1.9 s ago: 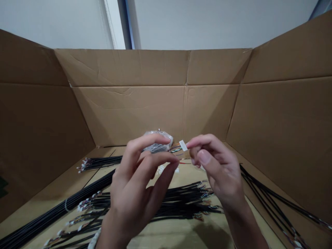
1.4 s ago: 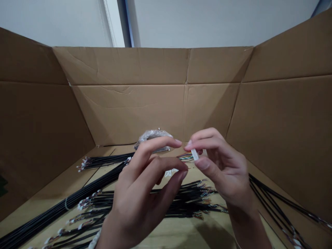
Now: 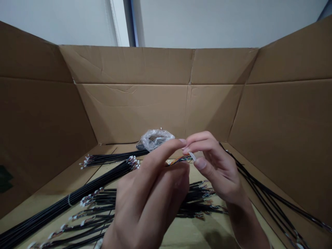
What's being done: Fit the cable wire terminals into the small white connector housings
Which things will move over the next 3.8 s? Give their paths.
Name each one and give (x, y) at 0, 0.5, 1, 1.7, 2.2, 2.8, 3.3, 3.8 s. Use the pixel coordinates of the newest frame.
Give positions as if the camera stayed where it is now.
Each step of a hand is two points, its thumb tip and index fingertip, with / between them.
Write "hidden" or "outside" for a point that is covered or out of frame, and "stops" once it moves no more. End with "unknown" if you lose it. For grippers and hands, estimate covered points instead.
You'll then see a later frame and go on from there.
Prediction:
left hand: (178, 169)/(184, 174) (178, 173)/(184, 170) (179, 168)/(184, 170) (176, 170)/(184, 170) (171, 164)/(188, 159) (169, 161)/(189, 156) (172, 174)/(188, 168) (173, 177)/(182, 170)
right hand: (191, 161)/(183, 156) (192, 162)/(186, 158) (190, 162)/(185, 158) (190, 162)/(185, 159) (190, 158)/(183, 158) (189, 161)/(184, 157) (189, 164)/(182, 163) (193, 161)/(182, 162)

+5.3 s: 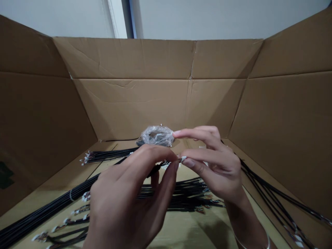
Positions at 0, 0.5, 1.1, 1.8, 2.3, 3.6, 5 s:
black cable with white connector: (179, 160) (179, 159) (178, 156) (177, 157) (177, 156) (172, 158) (174, 157)
left hand: (168, 164)/(178, 165) (168, 158)/(179, 163) (168, 156)/(178, 159) (167, 162)/(175, 161) (167, 162)/(174, 162) (160, 158)/(174, 160) (161, 158)/(173, 160)

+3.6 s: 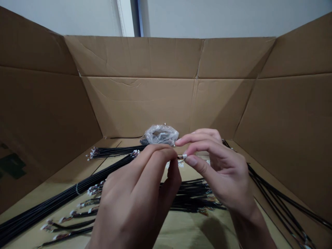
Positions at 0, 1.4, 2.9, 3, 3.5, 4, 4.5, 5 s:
left hand: (168, 157)/(182, 160) (168, 157)/(180, 159) (168, 156)/(175, 171) (167, 158)/(175, 170) (169, 158)/(176, 163) (173, 160)/(176, 162) (176, 156)/(178, 162) (182, 155)/(182, 169)
right hand: (183, 155)/(186, 164) (181, 154)/(184, 162) (181, 153)/(184, 161) (181, 153)/(183, 161) (176, 154)/(180, 159) (176, 153)/(179, 159) (178, 152)/(180, 158) (180, 155)/(184, 162)

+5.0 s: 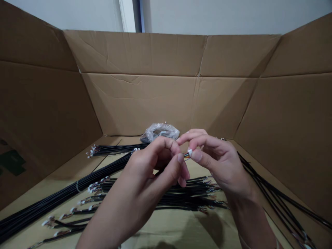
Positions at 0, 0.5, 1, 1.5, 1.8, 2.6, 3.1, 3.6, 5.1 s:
black cable with white connector: (186, 155) (186, 157) (186, 152) (186, 154) (185, 155) (187, 157) (183, 150) (183, 148) (181, 153)
left hand: (186, 153)/(186, 167) (188, 160)/(185, 175) (182, 158)/(185, 158) (180, 158)/(183, 153) (180, 159)/(182, 157) (191, 157)/(192, 172) (187, 151)/(187, 160) (190, 148)/(188, 158) (186, 145)/(191, 155)
right hand: (183, 153)/(187, 160) (185, 157)/(189, 164) (188, 146)/(189, 149) (187, 153)/(190, 156) (188, 152)/(189, 155) (188, 156)/(191, 160) (190, 151)/(189, 154) (188, 148)/(187, 150) (187, 144)/(189, 150)

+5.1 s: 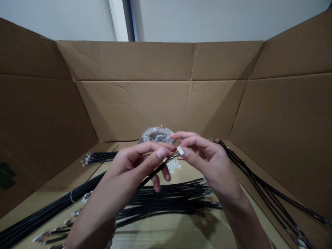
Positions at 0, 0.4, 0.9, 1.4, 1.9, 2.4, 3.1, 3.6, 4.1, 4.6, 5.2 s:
black cable with white connector: (171, 158) (172, 153) (159, 143) (157, 147) (171, 137) (174, 140) (184, 153) (182, 157) stops
left hand: (175, 150)/(181, 159) (179, 159)/(175, 158) (167, 145)/(162, 147) (168, 142)/(165, 145) (165, 147)/(177, 148) (171, 151)/(178, 152) (175, 167)/(185, 159) (174, 170)/(176, 152) (171, 169)/(172, 151) (178, 166)/(180, 150) (176, 161)/(188, 150)
right hand: (176, 148)/(179, 154) (177, 149)/(180, 154) (173, 152)/(176, 158) (176, 151)/(178, 157) (179, 148)/(181, 153) (186, 148)/(185, 154) (192, 144)/(186, 154) (185, 154)/(188, 163) (185, 154)/(189, 163) (184, 153)/(189, 164) (184, 155)/(194, 166)

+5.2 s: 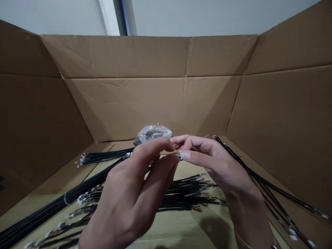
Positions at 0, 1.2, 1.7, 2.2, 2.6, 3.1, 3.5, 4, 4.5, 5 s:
black cable with white connector: (175, 154) (176, 152) (174, 154) (175, 152) (172, 156) (174, 147) (174, 147) (175, 150) (176, 148) (188, 149)
left hand: (167, 159)/(179, 147) (164, 158)/(175, 159) (166, 157)/(175, 156) (166, 155)/(179, 159) (173, 157)/(178, 176) (169, 151)/(175, 148) (169, 152)/(174, 157) (175, 155)/(178, 161) (176, 153)/(174, 168) (184, 159)/(188, 165)
right hand: (176, 152)/(187, 164) (177, 148)/(181, 160) (178, 147)/(181, 158) (179, 146)/(180, 157) (176, 146)/(177, 156) (180, 138)/(180, 147) (181, 140)/(182, 149) (175, 147)/(176, 150) (165, 154)/(161, 148) (177, 140)/(150, 132)

